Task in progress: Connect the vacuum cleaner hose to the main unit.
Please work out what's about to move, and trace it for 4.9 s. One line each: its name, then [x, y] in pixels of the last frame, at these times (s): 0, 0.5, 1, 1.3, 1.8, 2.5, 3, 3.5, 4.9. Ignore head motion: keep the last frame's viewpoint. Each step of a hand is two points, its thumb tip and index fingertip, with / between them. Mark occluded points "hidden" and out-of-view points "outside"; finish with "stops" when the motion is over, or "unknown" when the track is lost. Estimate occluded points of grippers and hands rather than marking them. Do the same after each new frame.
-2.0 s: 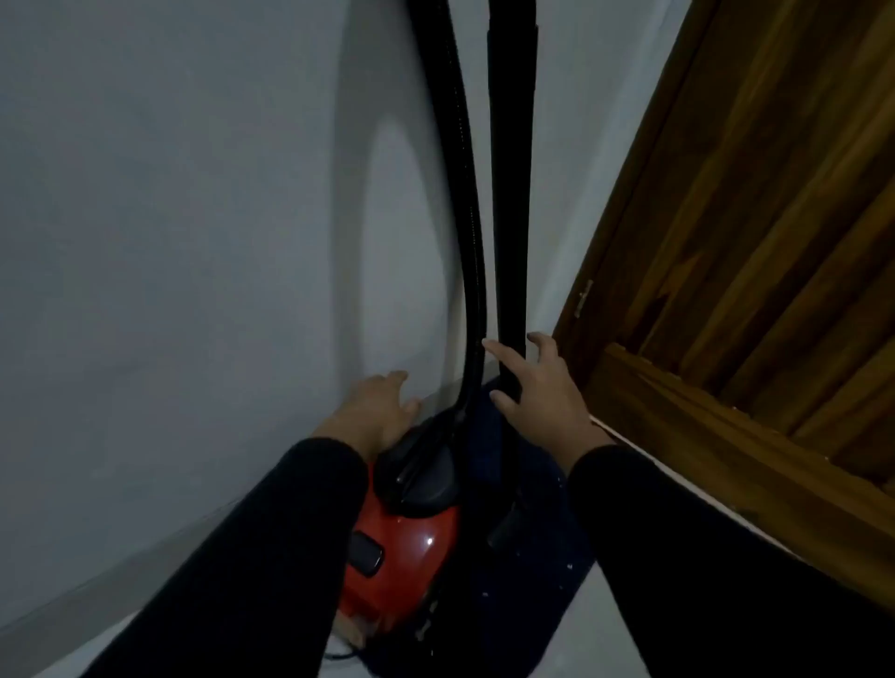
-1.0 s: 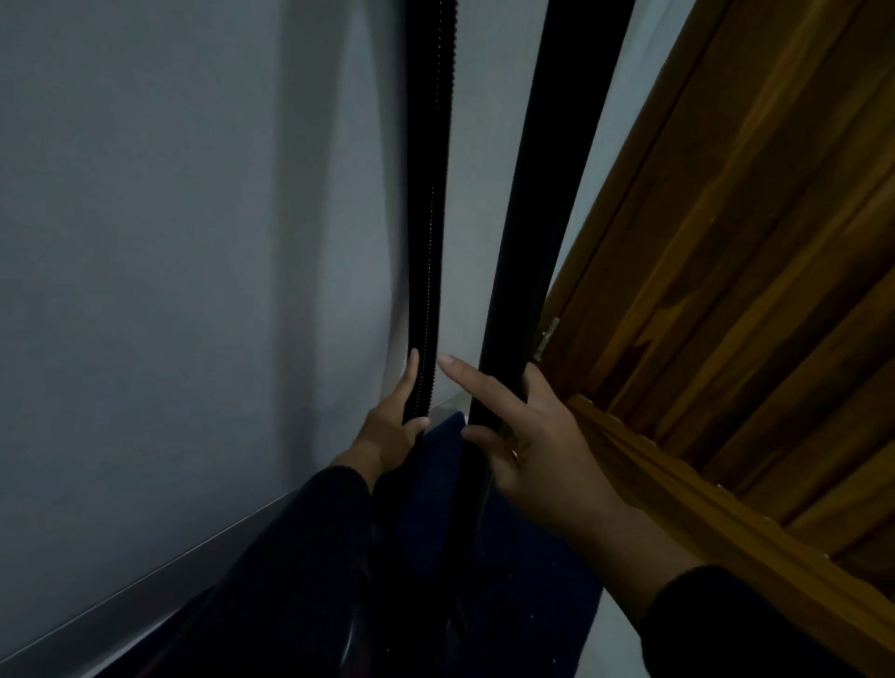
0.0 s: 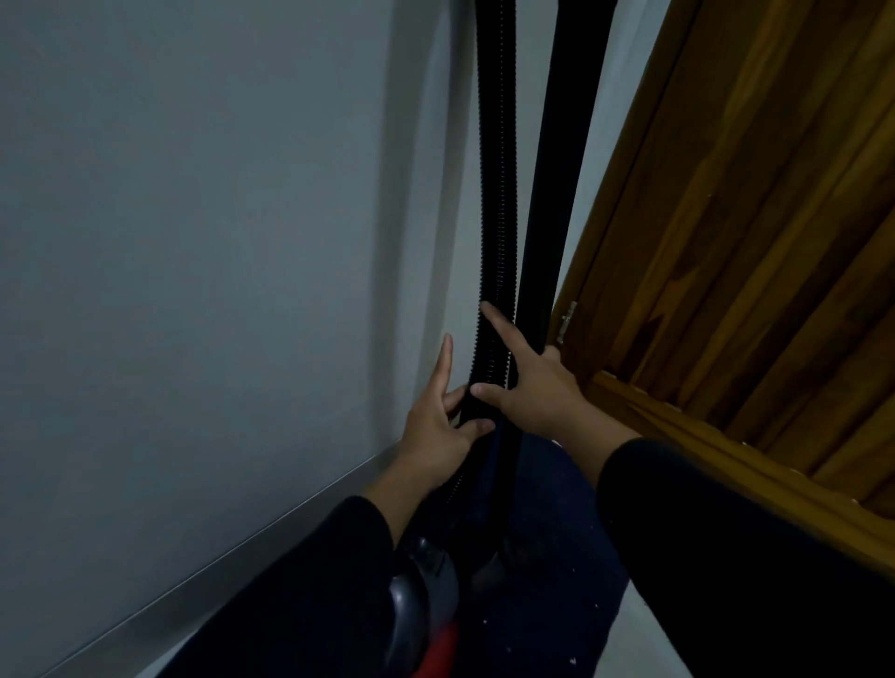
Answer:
red vacuum cleaner main unit: [424, 626] [424, 626] [424, 626] [424, 626] [424, 626] [424, 626] [424, 626] outside outside
black vacuum wand with floor nozzle: [543, 266] [529, 281] [525, 281] [523, 270] [519, 272] [520, 276] [519, 284] [516, 302] hidden
black ribbed vacuum hose: [498, 196] [485, 214] [488, 216] [486, 202] [485, 204] [484, 207] [481, 210] [471, 238] hidden
left hand: [494, 422]/[445, 332] [487, 417]/[437, 340] [485, 419]/[440, 341] [485, 416]/[436, 339] [477, 419]/[435, 335] [483, 417]/[436, 337] [492, 421]/[421, 339] [408, 626]/[424, 527] unknown
right hand: [471, 378]/[484, 295] [480, 376]/[496, 314] [501, 365]/[498, 325] [499, 362]/[487, 313] [451, 382]/[467, 312] [462, 377]/[476, 302] [459, 385]/[470, 309] [458, 391]/[467, 312] outside/[830, 38]

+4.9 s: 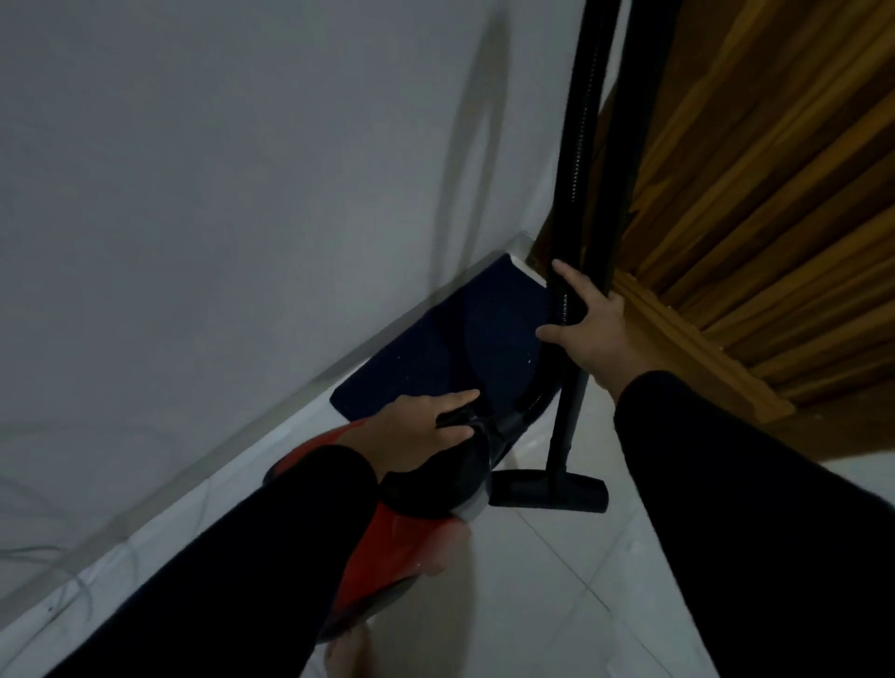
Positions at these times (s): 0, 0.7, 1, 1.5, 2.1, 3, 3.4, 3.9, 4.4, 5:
red vacuum cleaner main unit: [399, 510] outside outside outside hidden outside outside outside outside outside
black vacuum wand with floor nozzle: [607, 231] [683, 479] outside outside outside outside outside outside outside outside
black ribbed vacuum hose: [576, 147] [629, 340] outside outside outside outside outside outside outside outside
left hand: [468, 427]/[475, 385] outside outside outside unknown
right hand: [537, 333]/[552, 260] [590, 669]/[598, 540] outside outside outside outside outside outside outside outside

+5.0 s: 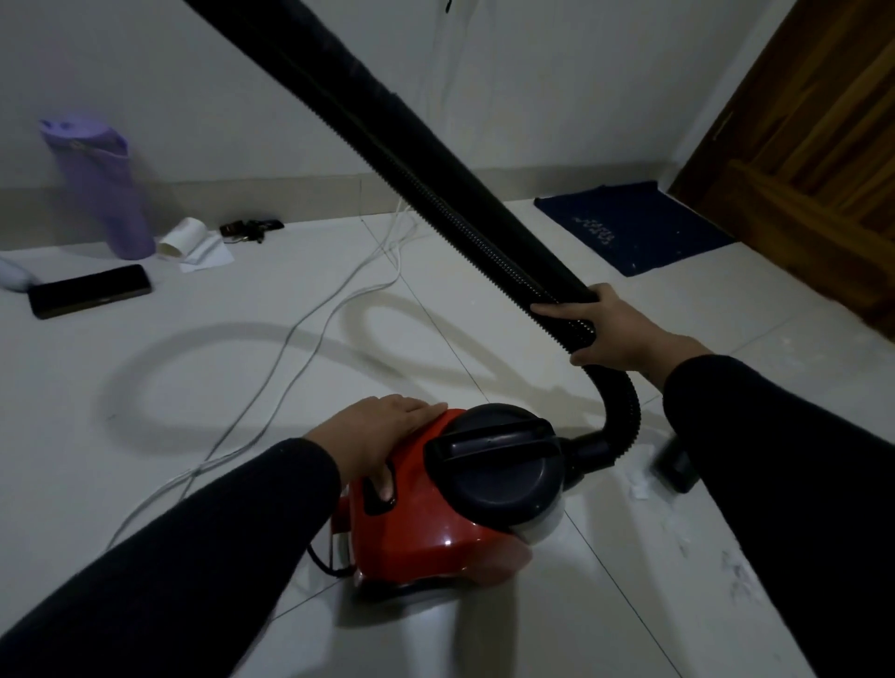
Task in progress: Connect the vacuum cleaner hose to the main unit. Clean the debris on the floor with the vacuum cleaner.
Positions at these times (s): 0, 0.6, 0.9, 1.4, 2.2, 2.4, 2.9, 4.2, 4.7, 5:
black vacuum wand with floor nozzle: [503, 224] [495, 254] [525, 259] [584, 276] [494, 284] [338, 385] [367, 522] outside [875, 351] [853, 340]
black ribbed vacuum hose: [406, 189] [331, 156] [246, 193] [259, 234] outside outside outside [582, 62] [585, 54] [543, 25]
left hand: [377, 488]/[445, 401] [464, 247]/[535, 205] [509, 262]/[567, 204] [582, 245]/[580, 228] unknown
right hand: [573, 357]/[533, 301] [577, 364]/[538, 318] [603, 301]/[601, 317] [595, 271]/[615, 330] [539, 381]/[562, 449] [388, 467]/[383, 512] [468, 488]/[523, 494] [825, 405]/[847, 415] [793, 362]/[822, 387] [784, 350]/[811, 386]

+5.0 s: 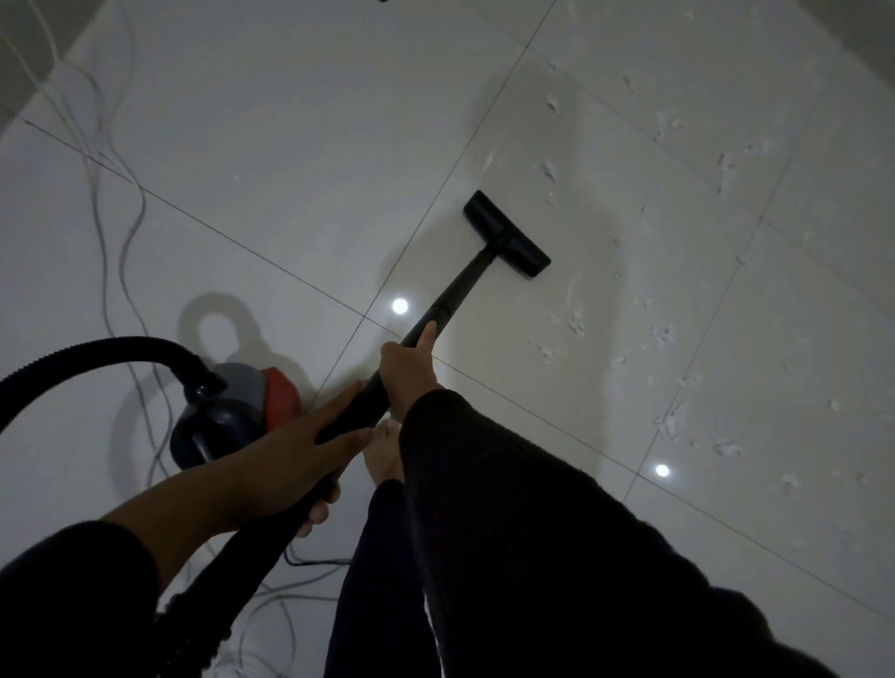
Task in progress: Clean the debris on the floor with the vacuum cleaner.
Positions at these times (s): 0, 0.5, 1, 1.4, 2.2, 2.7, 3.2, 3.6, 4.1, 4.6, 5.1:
black vacuum wand with floor nozzle: [385, 384] [434, 328] [501, 205] [549, 115] outside outside outside outside outside outside outside
black ribbed vacuum hose: [49, 370] [138, 329] [256, 235] hidden hidden hidden hidden hidden hidden hidden hidden
left hand: [373, 432]/[368, 423] [450, 363]/[435, 313] [525, 205]/[515, 168] [575, 101]/[566, 70] outside outside outside outside outside outside outside
right hand: [383, 354]/[430, 324] [420, 279]/[463, 258] [486, 180]/[515, 161] [531, 94]/[557, 91] outside outside outside outside outside outside outside/[687, 3]

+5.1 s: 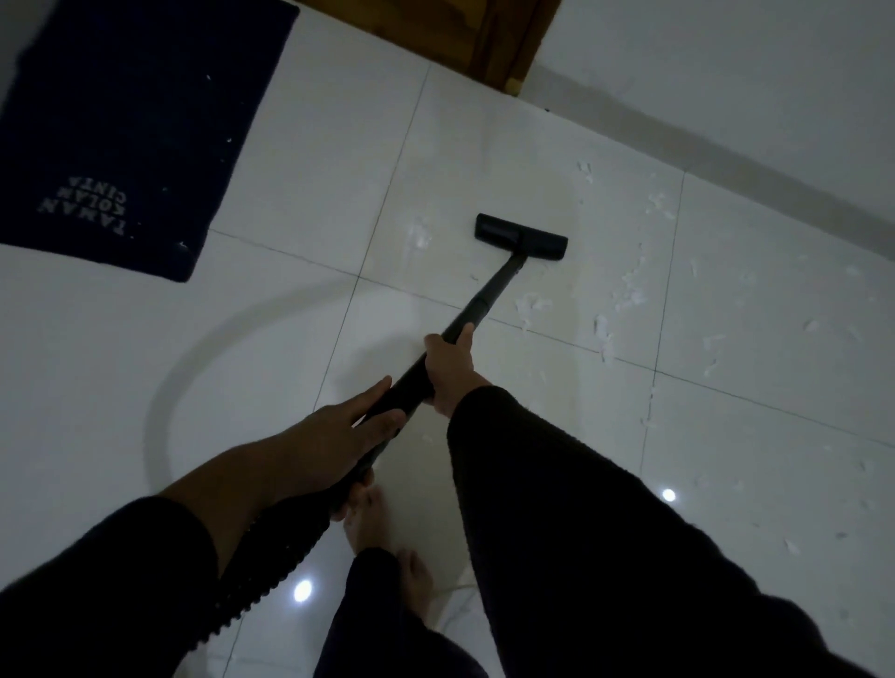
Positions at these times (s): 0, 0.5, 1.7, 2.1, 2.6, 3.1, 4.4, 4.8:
black vacuum wand with floor nozzle: [417, 382] [419, 472] outside outside outside outside outside outside
left hand: [403, 408]/[394, 365] [406, 527]/[400, 468] outside outside outside outside outside outside
right hand: [425, 344]/[466, 326] [422, 420]/[465, 389] [348, 620]/[399, 567] outside/[359, 667] outside outside outside outside

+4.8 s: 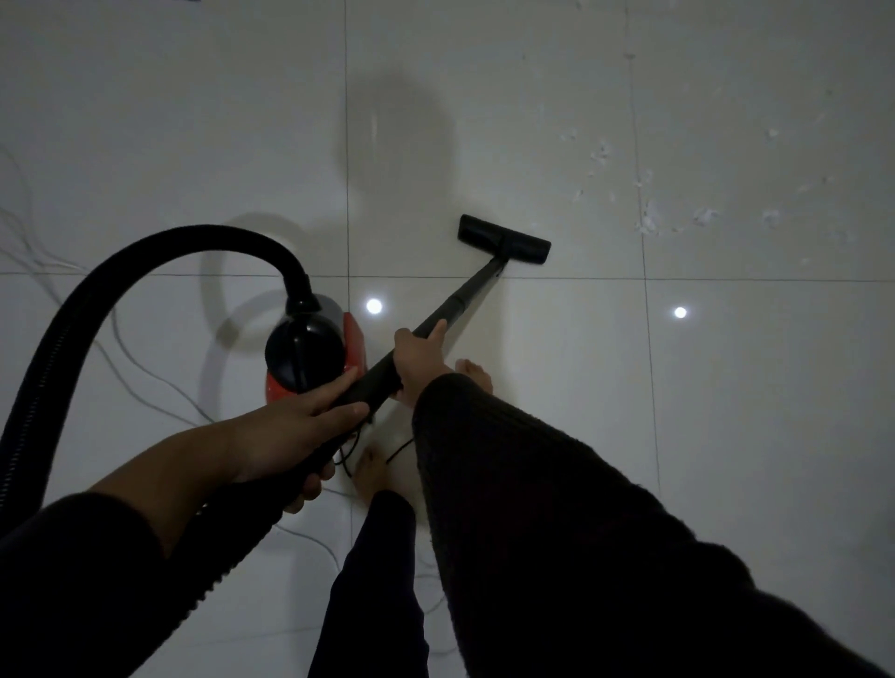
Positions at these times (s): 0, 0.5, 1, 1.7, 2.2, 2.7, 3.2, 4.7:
black vacuum wand with floor nozzle: [383, 380] [402, 274] [454, 156] [475, 48] outside outside outside outside
black ribbed vacuum hose: [84, 308] [142, 224] [226, 104] [277, 29] outside outside outside outside
left hand: [368, 402]/[371, 353] [396, 281]/[385, 246] [461, 138]/[437, 121] [476, 23]/[466, 11] outside outside outside outside
right hand: [396, 341]/[442, 321] [401, 244]/[440, 229] [453, 136]/[483, 130] [473, 34]/[503, 34] outside outside outside outside

